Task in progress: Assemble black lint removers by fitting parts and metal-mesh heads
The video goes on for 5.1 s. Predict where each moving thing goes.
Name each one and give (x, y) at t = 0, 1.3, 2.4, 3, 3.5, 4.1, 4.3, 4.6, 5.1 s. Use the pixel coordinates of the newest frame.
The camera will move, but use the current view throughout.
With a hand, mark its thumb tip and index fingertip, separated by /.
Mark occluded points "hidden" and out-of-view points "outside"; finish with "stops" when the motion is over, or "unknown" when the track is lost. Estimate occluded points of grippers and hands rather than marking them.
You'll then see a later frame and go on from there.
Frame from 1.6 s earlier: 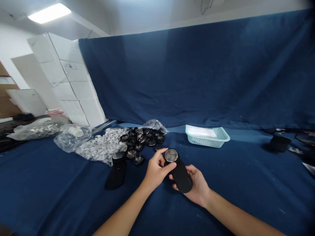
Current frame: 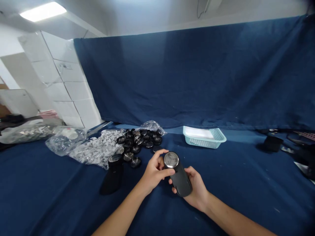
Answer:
black lint remover with metal-mesh head: (179, 176) (179, 171) (180, 174) (181, 175) (180, 171) (182, 177) (183, 187) stops
left hand: (175, 172)/(167, 153) (173, 169)/(168, 153) (174, 168)/(170, 157) (174, 167)/(171, 158) (173, 165)/(167, 153) (179, 177)/(172, 155) (183, 192)/(178, 165) (180, 198)/(178, 172) (179, 199)/(178, 172)
right hand: (182, 168)/(172, 170) (184, 166)/(178, 158) (181, 162)/(173, 171) (181, 164)/(172, 168) (181, 160)/(172, 167) (181, 162)/(175, 181) (178, 169)/(179, 192) (176, 171)/(179, 199) (175, 170)/(178, 198)

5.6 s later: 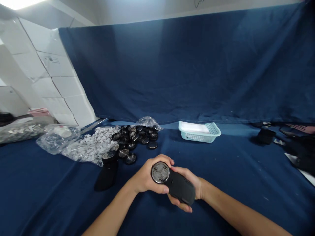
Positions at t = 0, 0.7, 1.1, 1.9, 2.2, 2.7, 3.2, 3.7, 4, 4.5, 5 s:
black lint remover with metal-mesh head: (174, 184) (175, 181) (176, 179) (175, 167) (178, 168) (178, 169) (176, 169) (177, 171) (178, 170) (171, 168) (168, 158)
left hand: (169, 196)/(172, 170) (170, 188)/(172, 160) (175, 184)/(171, 157) (166, 160)/(164, 156) (167, 161)/(162, 156) (163, 158)/(160, 160) (166, 162)/(162, 165) (168, 164)/(160, 167) (164, 158)/(159, 163) (154, 148)/(158, 151) (160, 152)/(161, 147)
right hand: (170, 164)/(170, 196) (172, 163)/(171, 189) (174, 160)/(172, 184) (179, 155)/(166, 165) (178, 156)/(170, 171) (177, 156)/(165, 166) (177, 156)/(167, 170) (177, 156)/(168, 173) (177, 156)/(162, 168) (178, 154)/(164, 162) (169, 168)/(173, 149)

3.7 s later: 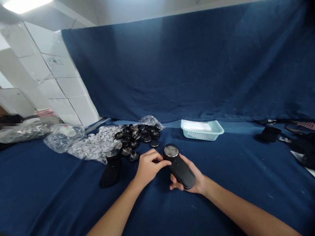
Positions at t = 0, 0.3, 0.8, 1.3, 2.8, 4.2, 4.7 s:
black lint remover with metal-mesh head: (179, 168) (180, 167) (173, 165) (170, 155) (162, 156) (170, 162) (165, 159)
left hand: (170, 161)/(163, 164) (166, 156)/(161, 161) (157, 146)/(160, 149) (162, 150)/(163, 145) (154, 146)/(157, 148) (171, 165)/(167, 147) (164, 157)/(159, 143)
right hand: (179, 154)/(170, 170) (179, 153)/(164, 165) (180, 152)/(166, 160) (171, 165)/(175, 147) (175, 160)/(173, 164) (167, 172)/(170, 157) (170, 167)/(172, 153)

